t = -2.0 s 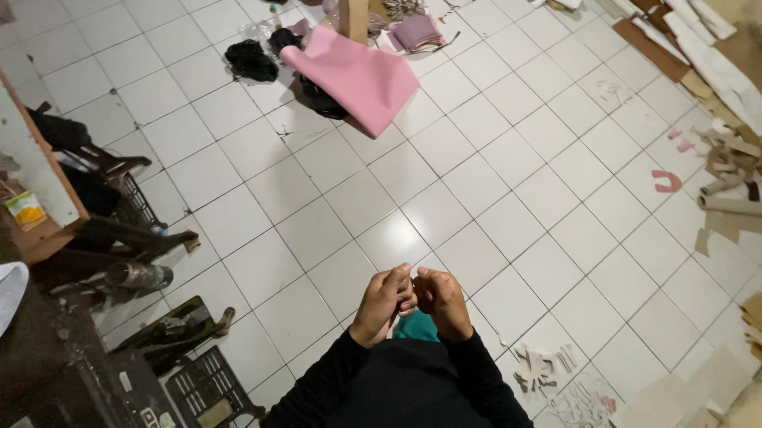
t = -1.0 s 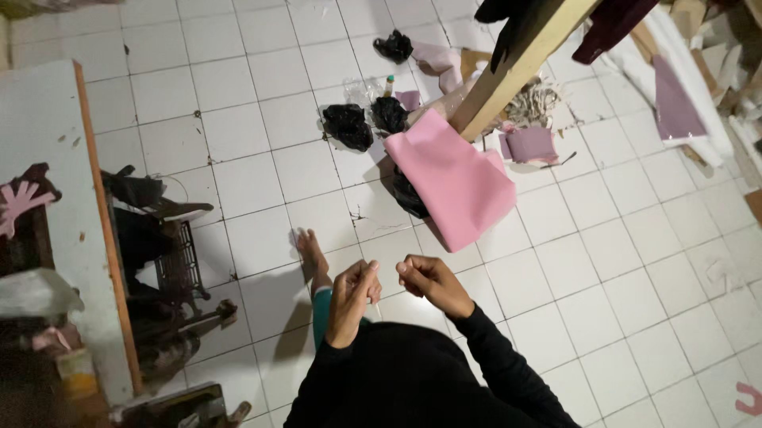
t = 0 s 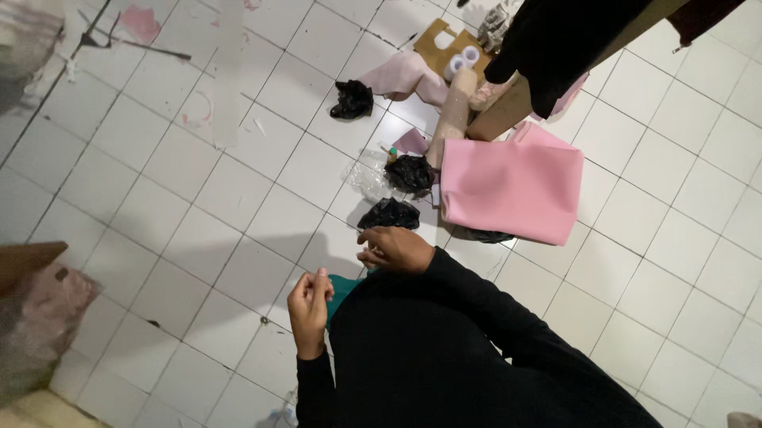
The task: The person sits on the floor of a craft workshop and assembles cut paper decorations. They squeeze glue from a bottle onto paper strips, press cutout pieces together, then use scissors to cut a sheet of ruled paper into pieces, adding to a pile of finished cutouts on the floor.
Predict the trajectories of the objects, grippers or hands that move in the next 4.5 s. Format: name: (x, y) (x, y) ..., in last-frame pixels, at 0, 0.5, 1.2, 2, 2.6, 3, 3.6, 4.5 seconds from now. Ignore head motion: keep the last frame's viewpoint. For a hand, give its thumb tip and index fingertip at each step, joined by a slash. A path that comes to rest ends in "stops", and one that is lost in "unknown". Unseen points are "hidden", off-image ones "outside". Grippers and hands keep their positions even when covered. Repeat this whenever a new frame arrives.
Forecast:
long white paper strips: hidden hidden hidden hidden (419, 170) (419, 170) (419, 170) (430, 191)
small purple sheet scrap: (411, 141) (411, 141) (411, 141) (411, 141) (411, 141) (411, 141) (411, 141) (406, 162)
left hand: (322, 270)/(327, 290) (285, 120)/(271, 133) (267, 105)/(263, 111) (342, 110)/(342, 102) (375, 146)/(380, 135) (366, 169)/(389, 166) (384, 159)/(386, 155) (382, 155)/(382, 152)
right hand: (362, 256)/(363, 242) (337, 179)/(348, 175) (269, 105)/(280, 100) (356, 111)/(371, 103) (386, 151)/(391, 154) (375, 172)/(382, 166) (417, 195)/(424, 197) (422, 182)/(432, 177)

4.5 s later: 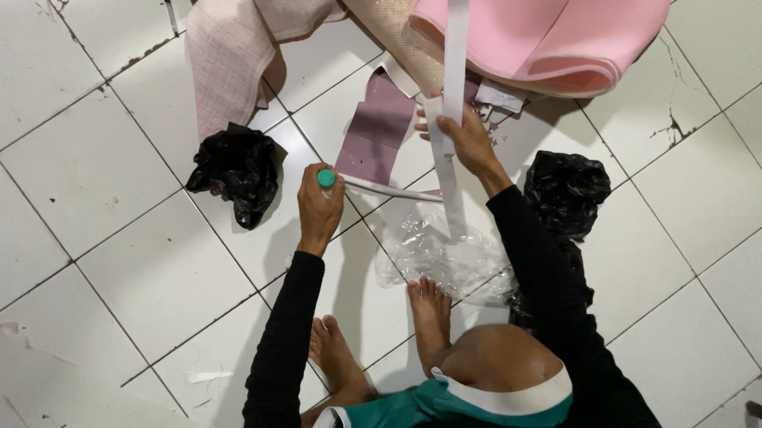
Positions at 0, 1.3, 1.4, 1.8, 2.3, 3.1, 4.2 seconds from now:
glue bottle with green cap: (325, 183) (356, 136) (375, 144) outside outside outside outside
long white paper strips: (451, 119) (437, 39) outside hidden hidden hidden outside
small purple sheet scrap: (375, 133) hidden hidden (393, 107) stops
left hand: (340, 175)/(331, 171) outside unknown
right hand: (439, 118)/(434, 95) (458, 67)/(426, 92) outside/(522, 51) unknown

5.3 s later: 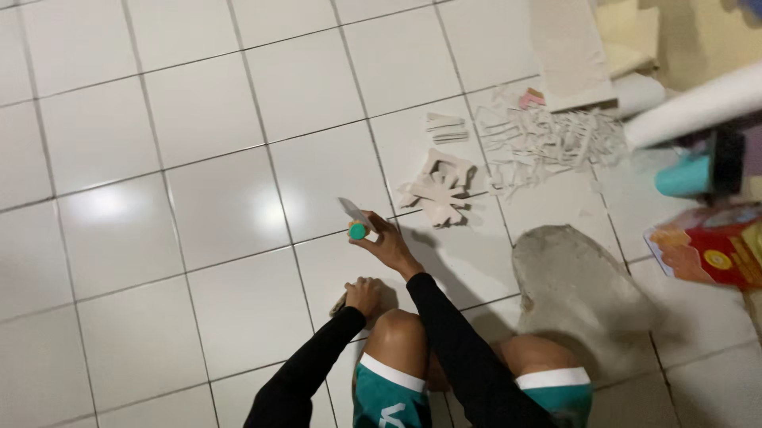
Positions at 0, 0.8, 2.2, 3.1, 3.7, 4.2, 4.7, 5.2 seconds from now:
glue bottle with green cap: (360, 232) (158, 398) outside outside outside outside hidden hidden
long white paper strips: (358, 216) (139, 397) outside outside outside outside outside hidden
small square metal tin: (344, 304) outside outside outside outside stops
left hand: (392, 301)/(381, 281) (186, 392)/(159, 397) outside outside outside outside unknown
right hand: (342, 237)/(350, 206) (161, 418)/(132, 398) outside outside outside outside outside unknown

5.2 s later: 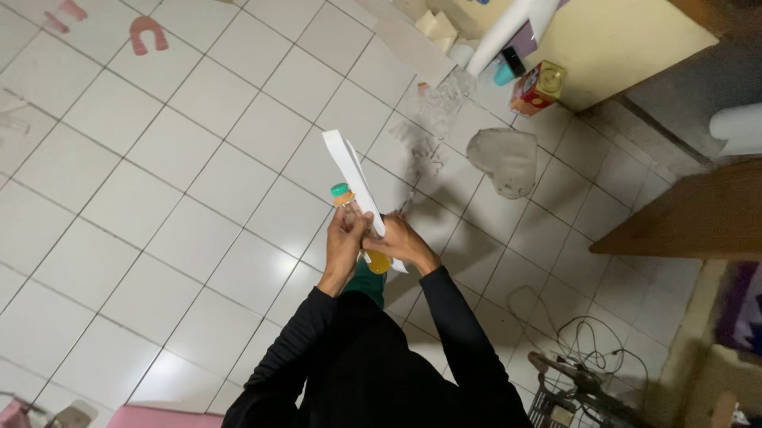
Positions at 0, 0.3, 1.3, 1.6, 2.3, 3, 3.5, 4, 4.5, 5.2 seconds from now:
glue bottle with green cap: (360, 228) (421, 137) (500, 98) (510, 126) (533, 109) (597, 153) (655, 203) (627, 193) (603, 138) (621, 126)
long white paper strips: (360, 194) (411, 100) (470, 90) (478, 124) (497, 110) (560, 173) (610, 219) (585, 200) (562, 135) (591, 149)
left hand: (366, 216)/(363, 206) (429, 127)/(425, 130) (500, 87)/(494, 93) (504, 115)/(492, 121) (530, 95)/(511, 111) (590, 144)/(584, 166) (653, 187)/(645, 206) (625, 178)/(609, 194) (612, 118)/(585, 135) (617, 107)/(606, 133)
right hand: (363, 244)/(366, 224) (439, 141)/(436, 138) (495, 82)/(491, 91) (498, 104)/(491, 117) (505, 96)/(498, 108) (556, 147)/(548, 158) (598, 196)/(587, 211) (595, 182)/(579, 194) (584, 135)/(561, 147) (597, 115)/(584, 132)

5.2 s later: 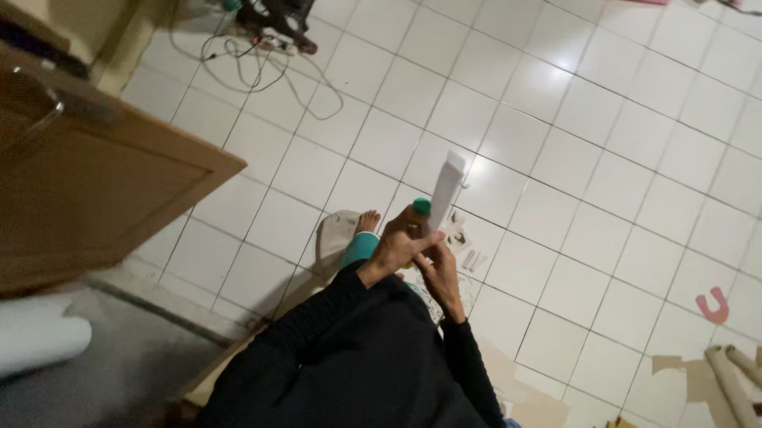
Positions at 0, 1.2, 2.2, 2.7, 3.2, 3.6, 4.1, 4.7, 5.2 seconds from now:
glue bottle with green cap: (418, 222) (515, 279) (485, 310) (481, 322) (473, 329) (470, 333) (470, 329) (473, 324) (465, 302)
long white paper strips: (443, 196) (538, 291) (494, 325) (490, 340) (478, 344) (476, 350) (477, 346) (482, 338) (483, 311)
long beige sheet: (500, 369) (500, 369) (500, 369) (486, 373) (511, 354) stops
folded cream sheet: (461, 393) (461, 393) (461, 393) (461, 393) (461, 393) (496, 373) (479, 369) stops
curled white sheet: (435, 373) (435, 373) (435, 373) (430, 368) (425, 364) (470, 365) (457, 340) stops
wide beige paper offcut: hidden hidden hidden hidden (446, 376) (446, 376) (429, 372) (436, 384) (438, 370)
left hand: (440, 237)/(431, 215) (516, 291)/(524, 284) (484, 321)/(489, 316) (477, 332)/(483, 328) (467, 336)/(473, 334) (463, 339)/(469, 338) (463, 335)/(470, 334) (467, 333)/(473, 330) (466, 311)/(468, 309)
right hand: (414, 250)/(418, 234) (491, 277)/(493, 284) (458, 329)/(461, 350) (475, 381)/(477, 387) (441, 374)/(435, 385) (477, 368)/(480, 378) (426, 364)/(419, 373) (442, 367)/(437, 379) (456, 303)/(466, 319)

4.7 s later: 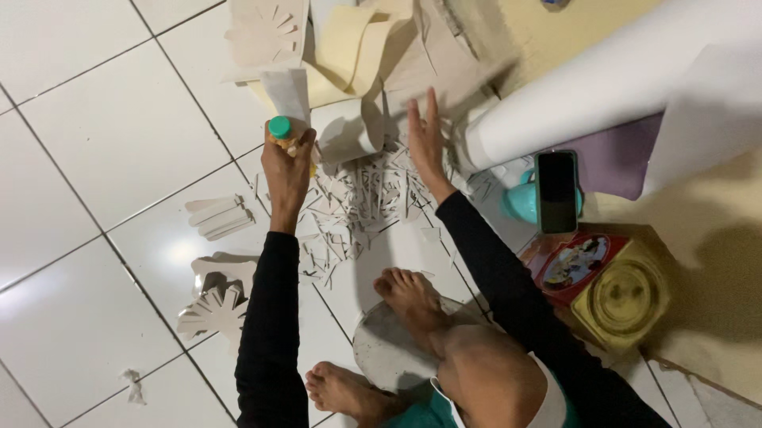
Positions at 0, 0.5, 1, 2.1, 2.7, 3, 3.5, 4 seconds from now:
glue bottle with green cap: (287, 140) (272, 194) (242, 172) (114, 222) (97, 210) (123, 220) (146, 225) (106, 359)
long white paper strips: (287, 97) (245, 151) (219, 112) (74, 182) (59, 144) (72, 159) (96, 162) (39, 329)
wide beige paper offcut: (450, 77) (417, 95) stops
stack of fan-shaped cutouts: (214, 314) (214, 314) (214, 314) (215, 334) outside stops
stack of U-shaped cutouts: (223, 270) (223, 270) (223, 270) (223, 270) (223, 270) (223, 270) (202, 324) outside
left hand: (312, 131)/(296, 127) (282, 175)/(277, 172) (155, 269)/(106, 258) (213, 317)/(200, 335) outside (221, 257)/(185, 229) (184, 319)/(181, 314) outside
right hand: (411, 99)/(431, 82) (294, 207)/(295, 159) (246, 198)/(230, 156) (91, 243)/(74, 205) (71, 234)/(81, 194) (100, 241)/(102, 203) (129, 246)/(128, 211) (98, 397)/(85, 356)

